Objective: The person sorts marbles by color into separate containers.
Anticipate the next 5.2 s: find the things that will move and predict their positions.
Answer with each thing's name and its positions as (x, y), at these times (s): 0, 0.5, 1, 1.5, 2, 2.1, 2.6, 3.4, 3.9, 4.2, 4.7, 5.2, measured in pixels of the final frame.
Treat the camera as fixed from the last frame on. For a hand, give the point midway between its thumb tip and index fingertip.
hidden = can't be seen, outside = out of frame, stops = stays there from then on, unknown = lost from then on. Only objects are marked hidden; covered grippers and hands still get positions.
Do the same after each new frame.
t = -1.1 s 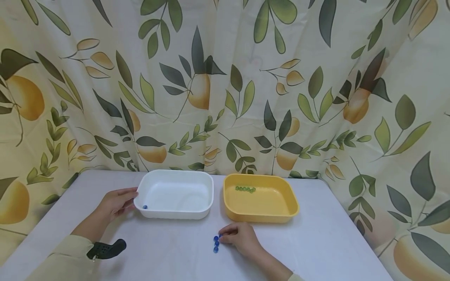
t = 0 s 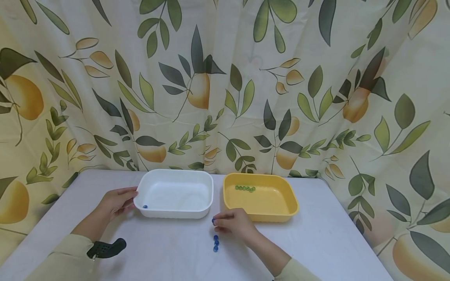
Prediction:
blue glass marble: (213, 221) (206, 211) (204, 199) (198, 191) (198, 187) (198, 188) (149, 201) stops
right hand: (221, 221) (216, 210) (213, 198) (207, 192) (206, 188) (206, 188) (207, 188) (207, 188) (210, 193) (218, 207) (226, 224) (223, 231)

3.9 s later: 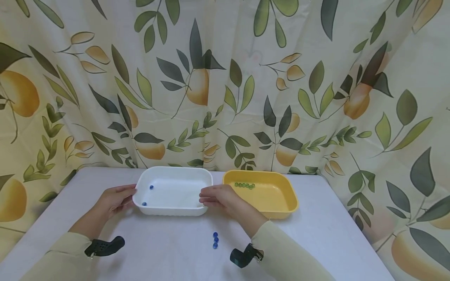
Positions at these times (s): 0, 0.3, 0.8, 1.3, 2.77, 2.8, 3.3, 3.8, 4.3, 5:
blue glass marble: (215, 234) (215, 234) (215, 234) (215, 234) (216, 234) (216, 234) (218, 229) (216, 226) (212, 222) (203, 211)
right hand: (210, 190) (218, 205) (226, 221) (223, 228) (222, 229) (222, 229) (225, 227) (225, 223) (221, 218) (212, 206)

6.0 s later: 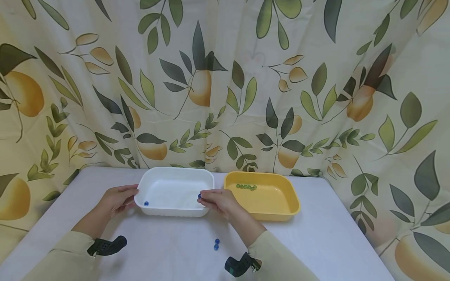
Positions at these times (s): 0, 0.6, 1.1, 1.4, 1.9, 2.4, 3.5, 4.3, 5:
blue glass marble: (200, 196) (201, 189) stops
right hand: (209, 193) (210, 186) (211, 183) (212, 182) (212, 182) (213, 184) (229, 216) (226, 233) (224, 239)

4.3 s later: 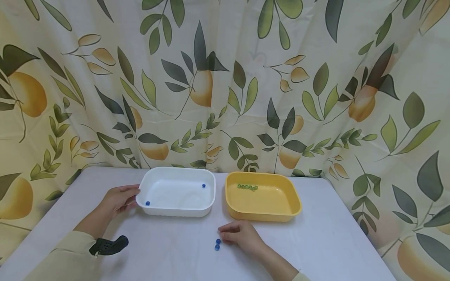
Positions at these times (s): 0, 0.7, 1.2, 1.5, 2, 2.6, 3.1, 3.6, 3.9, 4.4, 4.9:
blue glass marble: (219, 241) (219, 241) (218, 242) (218, 241) (219, 238) (220, 235) (217, 231) (210, 225) (205, 221) (203, 209) (201, 202)
right hand: (227, 233) (225, 239) (225, 241) (225, 240) (226, 237) (228, 234) (224, 231) (218, 224) (214, 219) (212, 206) (210, 200)

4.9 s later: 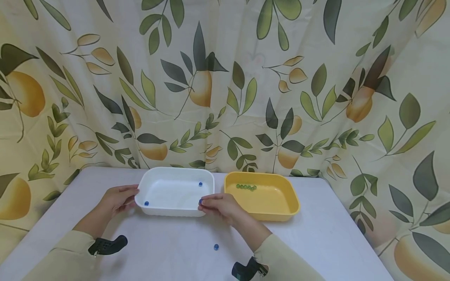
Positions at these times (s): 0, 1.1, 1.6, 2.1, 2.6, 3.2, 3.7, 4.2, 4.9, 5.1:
blue glass marble: (200, 202) (197, 187) (169, 181) stops
right hand: (209, 200) (206, 186) (207, 184) (207, 184) (209, 186) (218, 194) (227, 205) (232, 217) (230, 234) (228, 237)

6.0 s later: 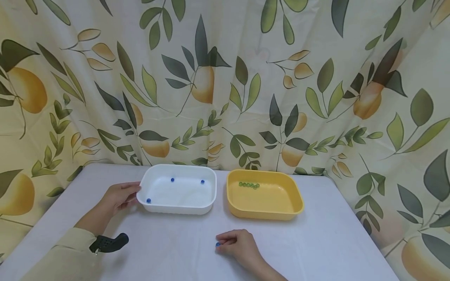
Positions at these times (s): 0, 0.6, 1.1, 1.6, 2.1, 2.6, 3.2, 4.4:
blue glass marble: (219, 245) (218, 245) (218, 244) (219, 243) (221, 241) (219, 237) (212, 229) (196, 202)
right hand: (224, 245) (224, 244) (224, 244) (226, 242) (229, 240) (226, 236) (219, 227) (205, 198)

